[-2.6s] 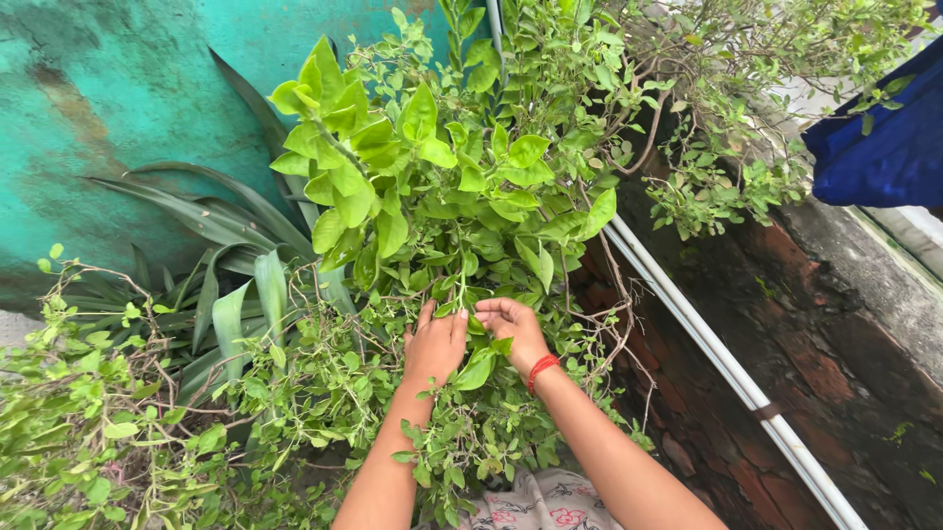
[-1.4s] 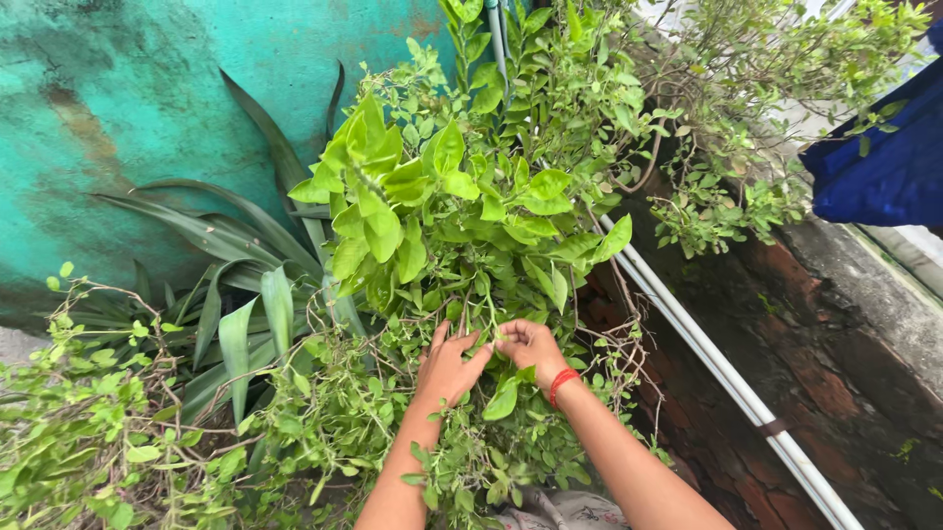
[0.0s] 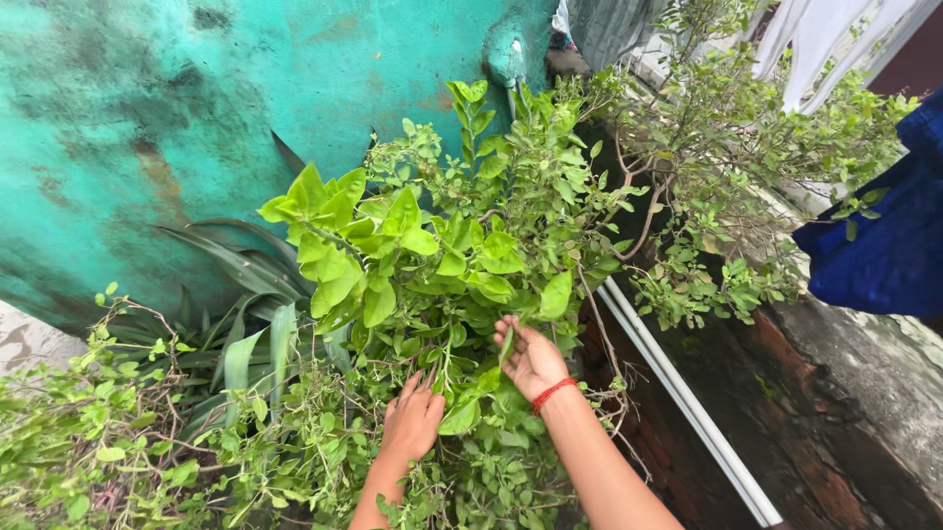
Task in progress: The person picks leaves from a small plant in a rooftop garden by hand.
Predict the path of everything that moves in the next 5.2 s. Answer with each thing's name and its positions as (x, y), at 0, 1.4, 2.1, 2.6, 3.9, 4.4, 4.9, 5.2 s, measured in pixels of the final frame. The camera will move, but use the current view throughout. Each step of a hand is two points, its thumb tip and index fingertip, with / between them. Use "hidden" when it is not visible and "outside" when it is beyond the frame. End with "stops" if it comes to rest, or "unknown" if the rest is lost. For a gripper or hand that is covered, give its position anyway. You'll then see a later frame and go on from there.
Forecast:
bright green broad-leaf sprig: (533, 306) (573, 379) (557, 341) (543, 331) (490, 448) (484, 431) stops
left hand: (435, 396)/(436, 410) (438, 402)/(437, 415) (442, 400)/(443, 406) (442, 402)/(442, 403) (476, 430)/(449, 398) (467, 424)/(452, 401) stops
right hand: (517, 322)/(508, 319) (555, 402)/(558, 375) (565, 382)/(560, 371) (540, 330)/(533, 327) (469, 406)/(467, 388) (510, 344)/(508, 337) (496, 345)/(491, 340) (499, 356)/(497, 358)

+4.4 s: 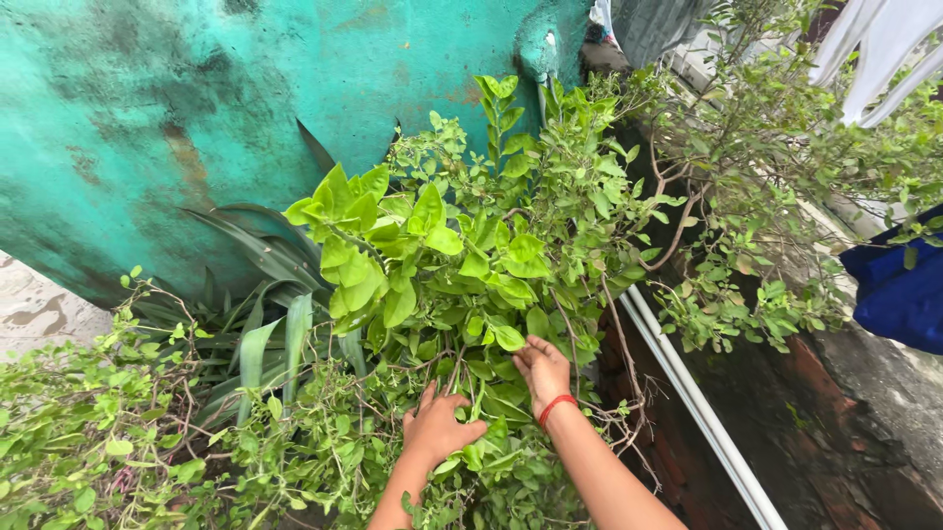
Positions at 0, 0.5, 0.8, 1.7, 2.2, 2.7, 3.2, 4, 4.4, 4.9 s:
right hand: (528, 349)/(526, 341) (514, 348)/(509, 343) (516, 360)/(514, 362) (505, 400)/(506, 388) (498, 407)/(506, 393) (537, 383)/(531, 384) (547, 360)/(543, 355) (520, 354)/(520, 342) (519, 355)/(520, 350) (502, 344)/(507, 348)

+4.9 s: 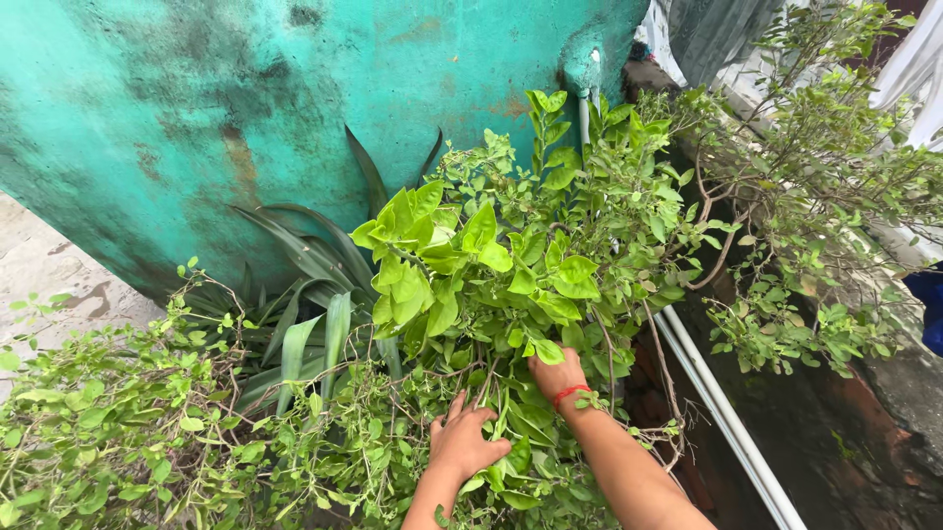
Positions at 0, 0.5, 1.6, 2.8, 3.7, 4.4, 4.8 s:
right hand: (533, 356)/(538, 361) (533, 362)/(535, 362) (534, 358)/(538, 351) (544, 371)/(552, 369) (540, 369)/(542, 361) (524, 369)/(527, 367) (590, 353)/(588, 345)

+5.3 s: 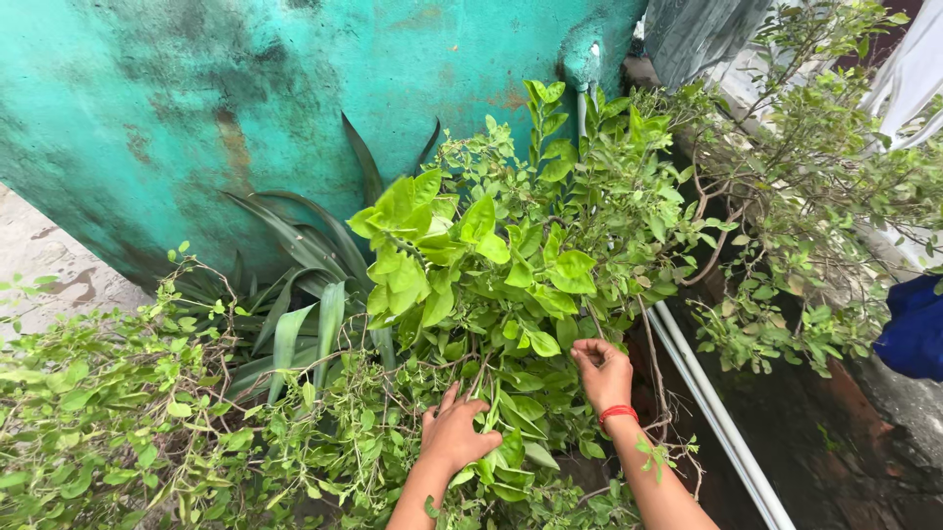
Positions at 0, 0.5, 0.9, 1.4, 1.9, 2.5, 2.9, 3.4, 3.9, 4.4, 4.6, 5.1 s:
woody basil plant with small leaves: (654, 358) (654, 358) (654, 358) (654, 358) (651, 359) (634, 346) (646, 351) (642, 356) stops
left hand: (494, 441)/(485, 410) (493, 441)/(485, 409) (493, 440)/(486, 406) (495, 438)/(487, 407) (494, 436)/(487, 403) (452, 360)/(456, 322) (651, 453)/(663, 408) (612, 459)/(615, 425) (622, 455)/(618, 423) (616, 439)/(612, 411) (611, 434)/(607, 406) (609, 445)/(605, 416)
right hand: (577, 351)/(578, 346) (581, 362)/(584, 358) (627, 335)/(616, 327) (746, 356)/(732, 355) (679, 402)/(663, 407) (635, 400)/(635, 387) (628, 408)/(631, 389) (690, 387)/(672, 379) (641, 363)/(622, 356) (634, 355)/(627, 347) (646, 356)/(633, 340) (655, 335)/(653, 316)

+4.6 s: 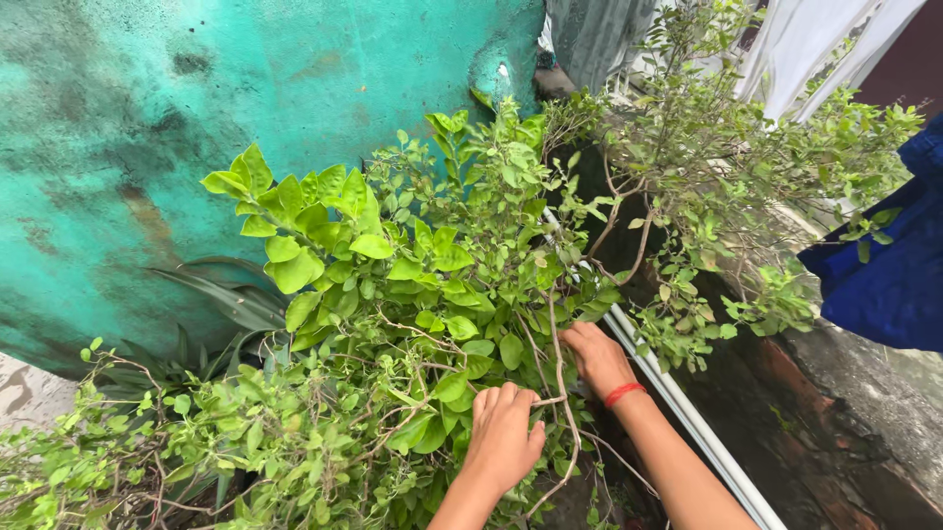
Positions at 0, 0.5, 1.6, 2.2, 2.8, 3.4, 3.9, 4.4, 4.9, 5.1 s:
left hand: (539, 427)/(533, 400) (540, 439)/(534, 411) (536, 440)/(531, 412) (531, 443)/(528, 413) (518, 423)/(516, 418) (511, 425)/(508, 421) (516, 422)/(494, 421) (589, 414)/(574, 380) (573, 366)/(564, 367) (563, 355)/(556, 351)
right hand: (578, 352)/(563, 338) (594, 334)/(589, 316) (560, 320)/(555, 315) (540, 325)/(536, 316) (534, 312)/(529, 300) (557, 323)/(551, 317) (573, 340)/(557, 326) (573, 347)/(561, 338) (568, 344)/(567, 340) (572, 334)/(565, 332)

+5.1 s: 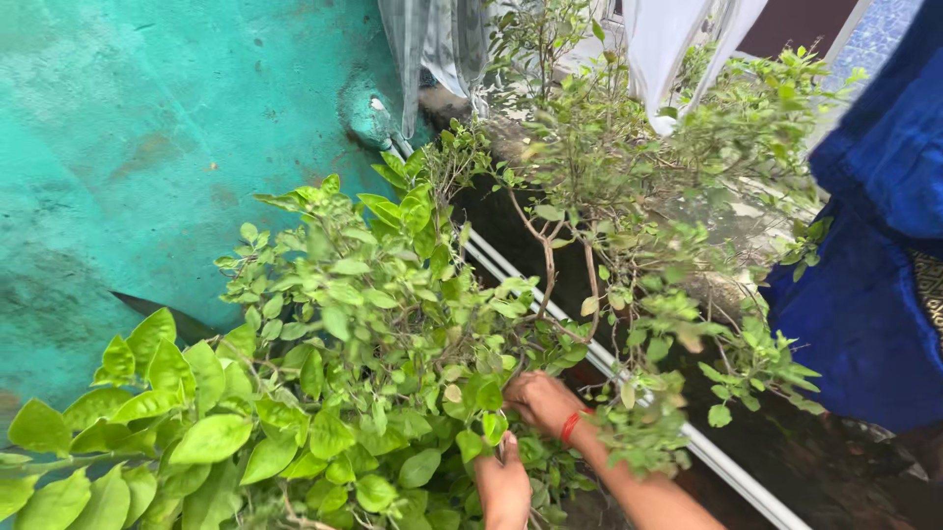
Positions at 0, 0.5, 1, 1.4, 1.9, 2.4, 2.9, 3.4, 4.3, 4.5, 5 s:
woody basil plant with small leaves: (501, 427) (485, 411) (479, 416) (486, 427) (484, 438) (476, 431) (476, 432) (479, 441) (481, 445) stops
left hand: (512, 433)/(505, 426) (495, 441)/(498, 429) (484, 446)/(485, 436) (495, 445)/(499, 440) (495, 454)/(497, 447) (490, 457)/(489, 447) (489, 459)/(490, 450) (490, 465)/(493, 463) (490, 471)/(485, 453) (488, 472)/(482, 450) (489, 482)/(489, 459)
right hand: (516, 405)/(508, 403) (517, 385)/(514, 381) (548, 388)/(552, 376) (524, 407)/(524, 407) (553, 400)/(554, 378) (484, 412)/(477, 409) (490, 412)/(487, 411) (516, 342)/(524, 334) (505, 350)/(514, 333) (490, 344)/(501, 327) (501, 349)/(514, 352)

